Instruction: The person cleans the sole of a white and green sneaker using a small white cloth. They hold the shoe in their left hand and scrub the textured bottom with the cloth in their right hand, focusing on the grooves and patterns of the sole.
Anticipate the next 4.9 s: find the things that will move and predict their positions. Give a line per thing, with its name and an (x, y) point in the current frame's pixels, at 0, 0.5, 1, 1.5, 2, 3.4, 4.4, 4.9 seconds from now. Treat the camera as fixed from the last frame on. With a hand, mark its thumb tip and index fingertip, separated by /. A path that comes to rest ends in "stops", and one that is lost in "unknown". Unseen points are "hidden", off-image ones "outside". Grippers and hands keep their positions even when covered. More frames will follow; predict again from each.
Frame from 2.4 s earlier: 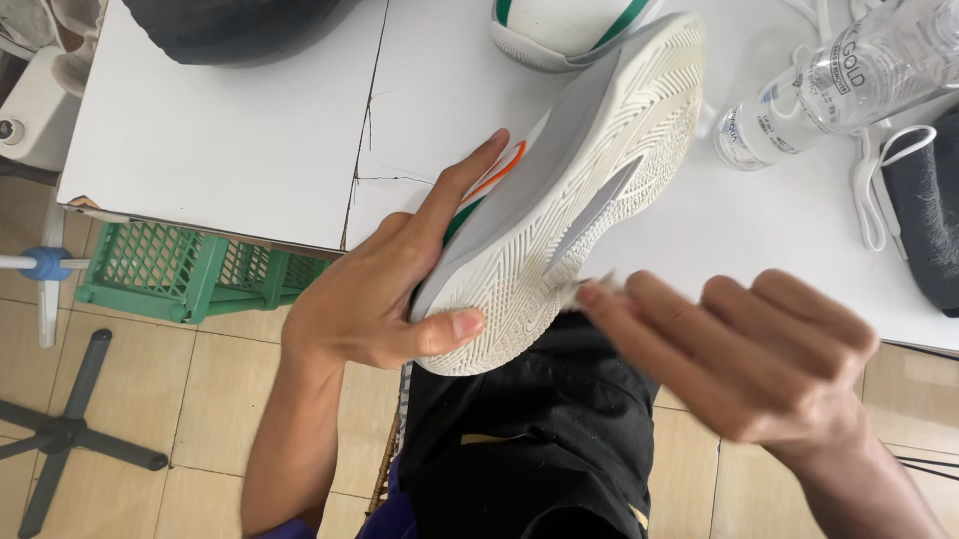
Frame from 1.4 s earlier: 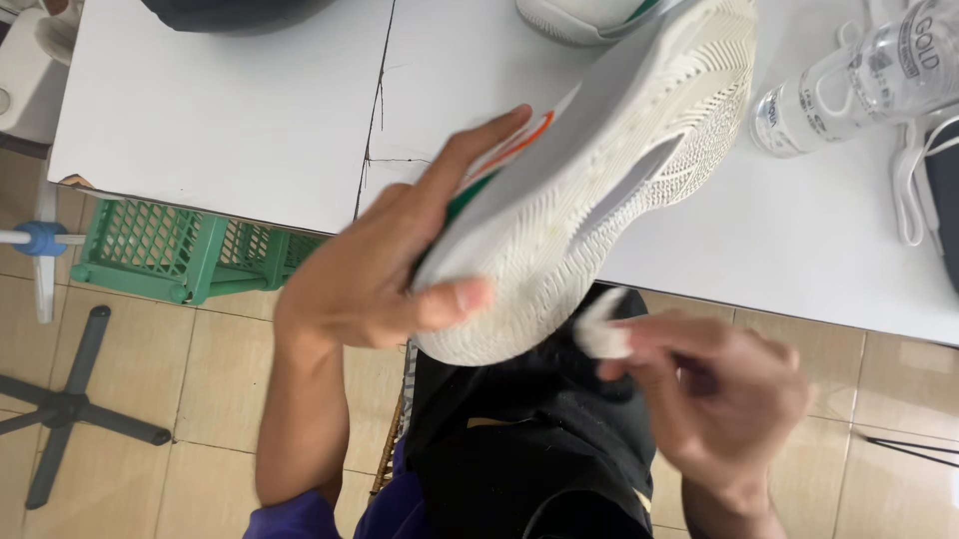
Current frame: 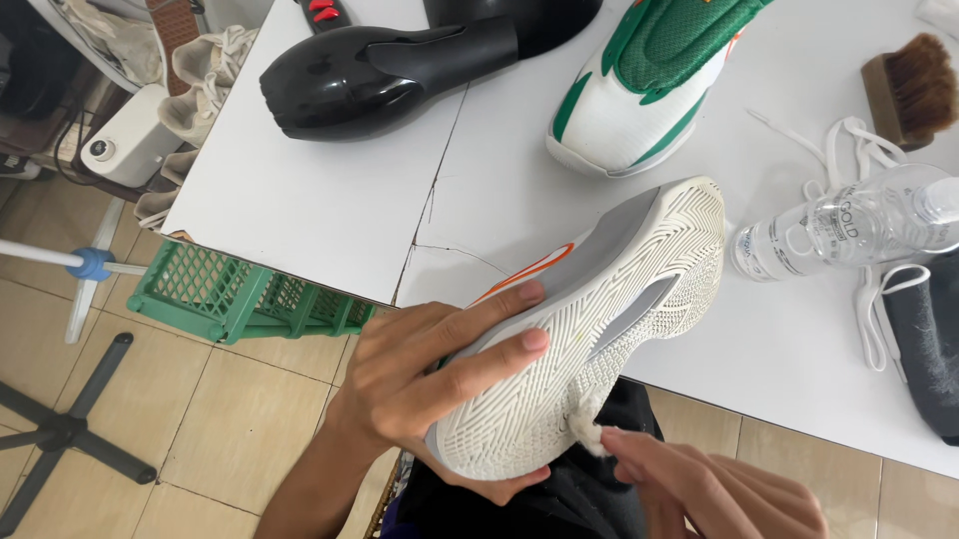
white and green sneaker: (581, 326) (612, 357) (622, 378) (637, 375) (602, 378) (614, 401) (607, 391) (570, 353)
small white cloth: (587, 431) (619, 464) (630, 479) (650, 493) (607, 488) (621, 488) (603, 487) (591, 447)
left hand: (542, 424)/(541, 341) (576, 417)/(604, 408) (584, 438)/(616, 442) (589, 485)/(630, 461) outside/(574, 426) outside/(598, 454) outside/(581, 411) (536, 501)/(540, 348)
right hand: (654, 469)/(610, 443) outside/(634, 487) outside/(643, 497) (736, 515)/(679, 499) (657, 484)/(632, 495) (647, 487)/(636, 490) outside/(632, 506) (661, 461)/(609, 442)

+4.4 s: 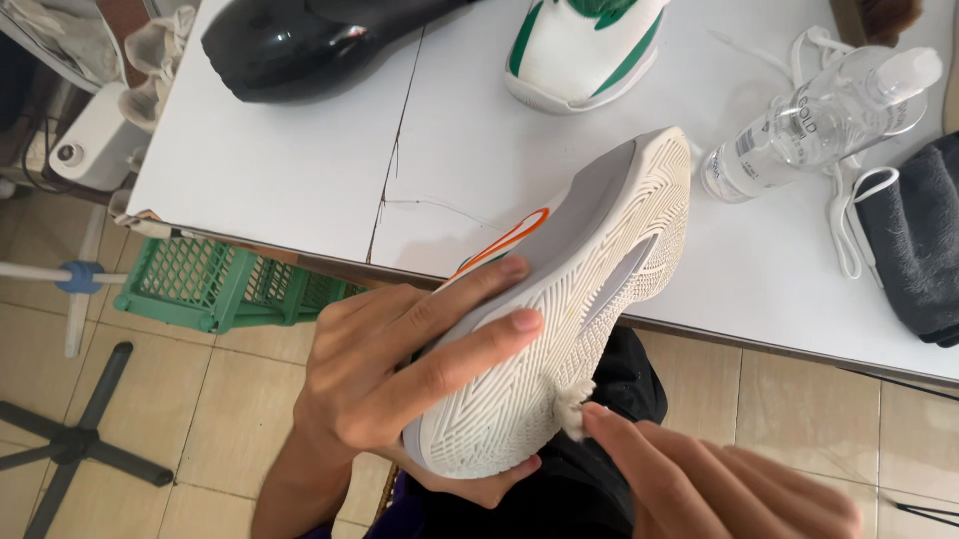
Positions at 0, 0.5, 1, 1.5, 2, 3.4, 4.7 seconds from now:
white and green sneaker: (557, 304) (520, 273) (504, 262) (516, 260) (514, 262) (581, 317) (599, 336)
small white cloth: (572, 409) (547, 360) (558, 318) (536, 353) (530, 378) (634, 364) (628, 410)
left hand: (541, 452)/(533, 325) (501, 423)/(487, 268) (483, 409)/(471, 259) (480, 409)/(489, 268) (481, 409)/(480, 265) (554, 470)/(562, 326) (580, 491)/(587, 356)
right hand: (683, 490)/(601, 423) (614, 364)/(562, 352) (609, 330)/(578, 315) (599, 336)/(565, 330) (587, 373)/(557, 345) (679, 384)/(667, 372) (735, 428)/(672, 439)

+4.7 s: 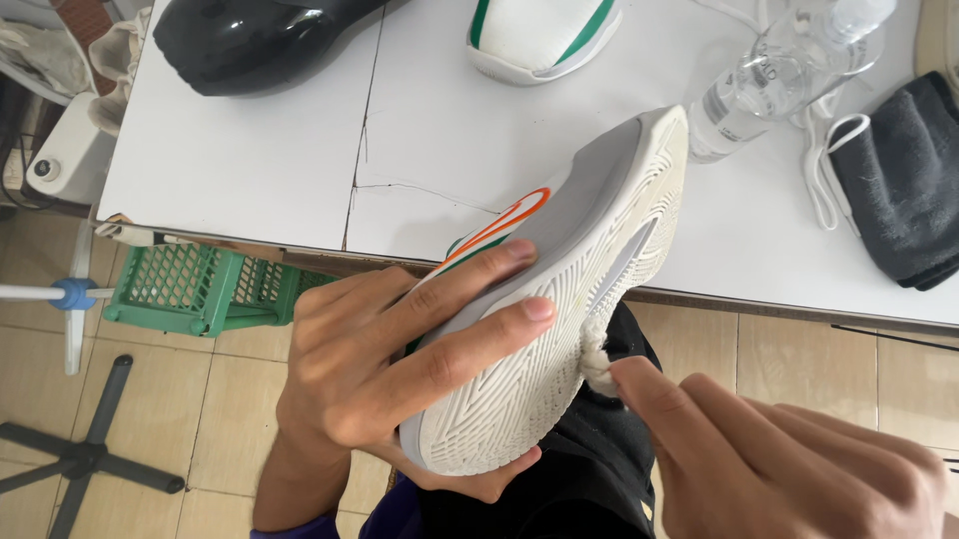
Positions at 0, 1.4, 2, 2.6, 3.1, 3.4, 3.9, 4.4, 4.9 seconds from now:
white and green sneaker: (554, 292) (579, 300) (557, 292) (546, 274) (540, 278) (542, 280) (540, 274) (540, 274) (518, 264)
small white cloth: (598, 368) (610, 414) (578, 401) (572, 384) (567, 418) (567, 426) (593, 396) (567, 396) (541, 385)
left hand: (543, 446)/(542, 312) (560, 405)/(592, 377) (547, 449)/(538, 347) (524, 437)/(515, 343) (490, 342)/(512, 349) (490, 349)/(519, 351) (521, 431)/(503, 317) (510, 437)/(501, 326) (483, 416)/(450, 290)
right hand: (702, 376)/(642, 393) (703, 443)/(640, 438) (617, 393)/(616, 428) (605, 398)/(602, 394) (610, 400)/(594, 407) (630, 421)/(597, 423) (627, 410)/(614, 408) (601, 394)/(586, 398) (589, 381)/(571, 387)

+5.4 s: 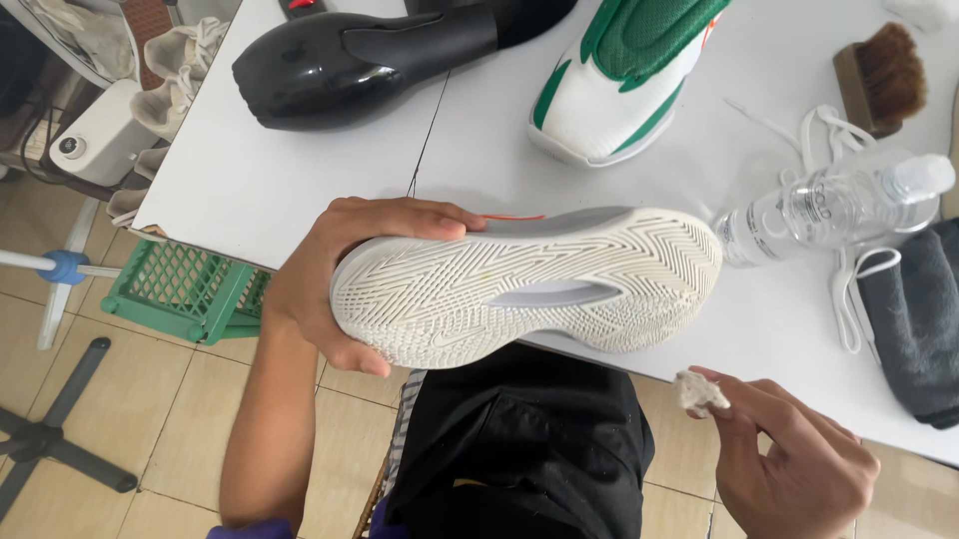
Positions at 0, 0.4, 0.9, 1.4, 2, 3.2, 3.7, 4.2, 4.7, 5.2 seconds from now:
white and green sneaker: (527, 284) (526, 264) (533, 230) (531, 231) (532, 231) (541, 241) (549, 249) (549, 247) (550, 242) (555, 248)
small white cloth: (698, 394) (723, 355) (658, 288) (652, 258) (671, 281) (734, 278) (688, 280) (682, 284) (642, 267) (668, 294)
left hand: (385, 380)/(455, 241) (380, 314)/(460, 223) (399, 273)/(471, 217) (400, 277)/(475, 217) (405, 277)/(484, 212) (413, 285)/(487, 212) (416, 296)/(490, 218) (417, 295)/(490, 219) (420, 286)/(494, 216) (427, 307)/(503, 211)
right hand: (722, 386)/(714, 387) (754, 356)/(748, 356) (743, 285)/(688, 287) (719, 352)/(693, 250) (710, 268)/(681, 275) (795, 263)/(774, 273) (719, 277)/(718, 277) (714, 281)/(712, 277) (692, 272)/(672, 254) (731, 285)/(682, 294)

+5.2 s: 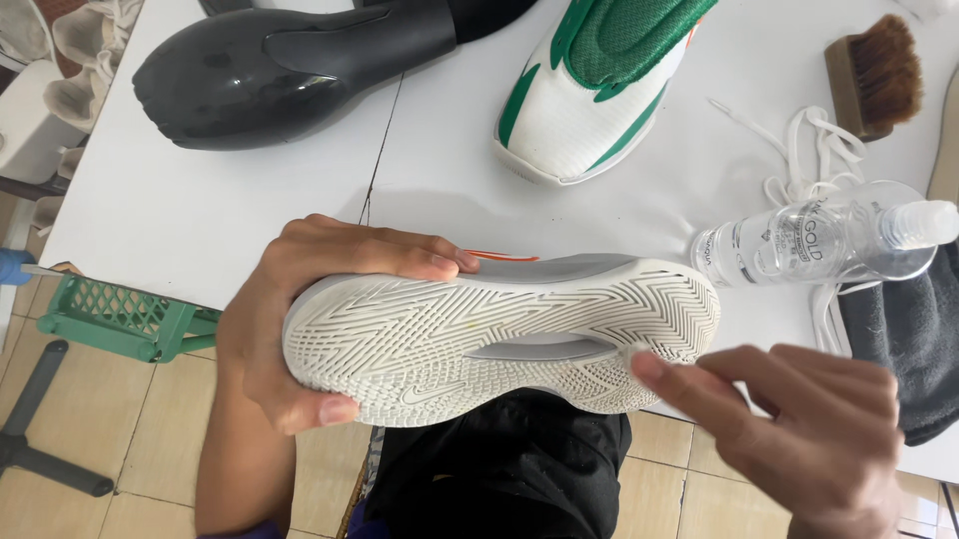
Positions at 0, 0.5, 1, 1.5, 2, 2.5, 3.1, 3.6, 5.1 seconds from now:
white and green sneaker: (502, 335) (504, 393) (510, 368) (497, 343) (499, 312) stops
small white cloth: (634, 356) (641, 394) (591, 366) (648, 331) (593, 355) (561, 365) (566, 338) (537, 343) (536, 365)
left hand: (353, 410)/(444, 278) (372, 495)/(468, 346) (368, 441)/(450, 304) (388, 423)/(415, 336) (556, 458)/(567, 365) (555, 452)/(532, 386) (535, 391)/(528, 369) (521, 385)/(507, 363) (538, 454)/(543, 363)
right hand: (701, 343)/(648, 364) (761, 411)/(672, 400) (662, 370)/(608, 372) (668, 340)/(651, 324) (611, 354)/(605, 351) (582, 369)/(587, 357) (553, 406)/(563, 327) (536, 394)/(543, 341) (541, 376)/(545, 360)

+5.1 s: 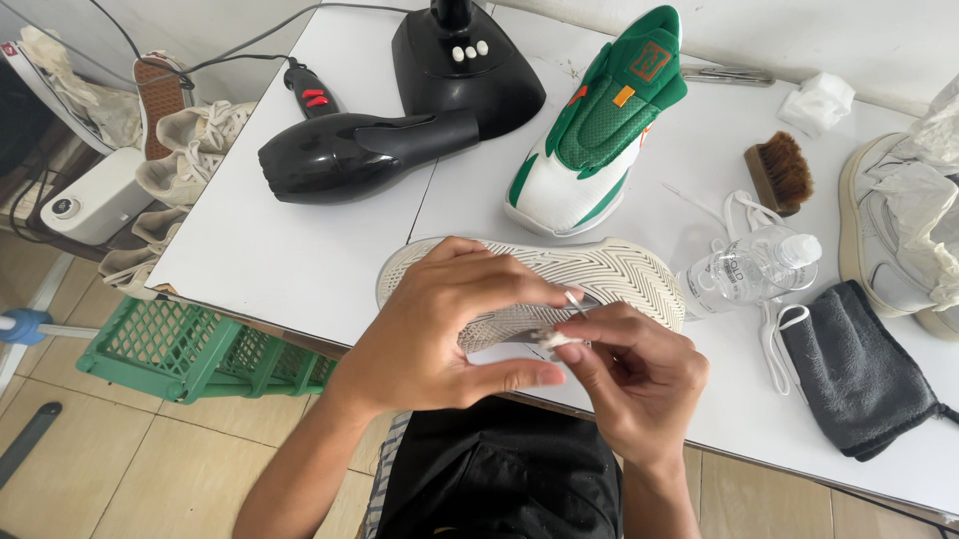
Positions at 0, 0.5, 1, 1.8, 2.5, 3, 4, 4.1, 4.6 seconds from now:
small white cloth: (560, 332) (552, 316) (558, 304) (547, 327) (592, 304) (584, 303) (572, 309) hidden hidden
left hand: (567, 376)/(567, 322) (550, 324)/(549, 314) (541, 328)/(557, 309) (549, 356)/(538, 333) (451, 374)/(462, 243) (453, 371)/(472, 264) stops
right hand: (562, 350)/(564, 341) (618, 350)/(625, 333) (603, 324)/(579, 332) (571, 330)/(563, 332) (619, 318)/(620, 306) (662, 321)/(593, 316) (642, 326)/(573, 319) (602, 326)/(542, 318) (557, 319)/(511, 320)

